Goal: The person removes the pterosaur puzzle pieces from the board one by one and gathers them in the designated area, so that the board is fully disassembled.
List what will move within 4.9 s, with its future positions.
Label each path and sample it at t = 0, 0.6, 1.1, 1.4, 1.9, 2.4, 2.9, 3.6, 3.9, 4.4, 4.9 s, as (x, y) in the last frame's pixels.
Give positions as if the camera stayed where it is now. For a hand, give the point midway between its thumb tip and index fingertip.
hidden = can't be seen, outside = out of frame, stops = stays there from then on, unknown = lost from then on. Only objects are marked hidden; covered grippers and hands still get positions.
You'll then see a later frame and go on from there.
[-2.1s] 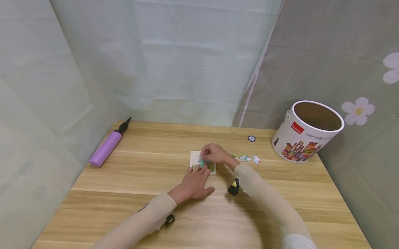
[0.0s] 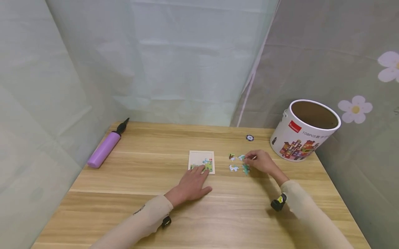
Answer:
light blue jigsaw piece with red spot: (209, 162) (209, 162) (209, 162) (209, 162) (207, 162) (208, 161) (207, 161) (224, 157) (241, 160) (256, 167) (257, 170)
right hand: (238, 161) (216, 154) (202, 157) (200, 159) (199, 161) (200, 160) (199, 159) (217, 154) (234, 156) (250, 163) (250, 166)

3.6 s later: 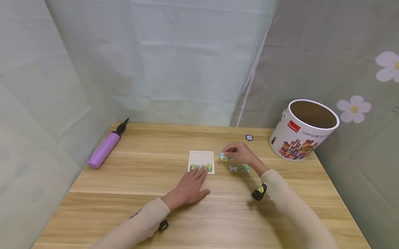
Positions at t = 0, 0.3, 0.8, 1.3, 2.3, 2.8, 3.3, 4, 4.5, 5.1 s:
light blue jigsaw piece with red spot: (224, 157) (241, 159) (255, 167) (257, 169) (258, 170) (258, 170) (258, 170) (258, 170) (258, 170) hidden
green jigsaw corner piece with dark patch: (193, 167) (193, 167) (193, 167) (193, 167) (193, 167) (193, 167) (193, 167) (194, 168) (193, 167) (216, 163)
right hand: (217, 153) (234, 156) (250, 163) (250, 166) (227, 155) (203, 156) (188, 160) (187, 165) (187, 162) (210, 158)

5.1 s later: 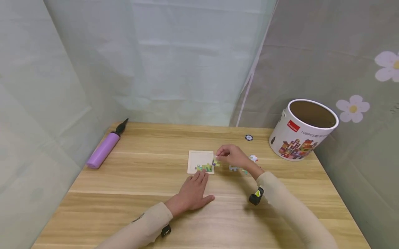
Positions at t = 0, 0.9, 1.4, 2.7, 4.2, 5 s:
green jigsaw corner piece with dark patch: (216, 163) (235, 178) stops
green jigsaw edge piece: (201, 168) (201, 168) (201, 168) (201, 168) (200, 169) (217, 162)
right hand: (210, 158) (228, 173) (228, 174) (212, 161) (192, 167) (210, 159)

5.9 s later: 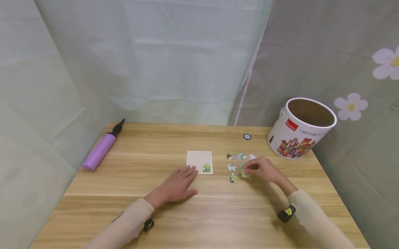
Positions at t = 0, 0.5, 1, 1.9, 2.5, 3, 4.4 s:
yellow-green jigsaw corner piece: (207, 168) (207, 168) (207, 168) (207, 168) (207, 169) (207, 168) (256, 178)
right hand: (237, 172) (238, 178) (230, 168) (201, 166) (199, 167) (199, 166) (250, 172)

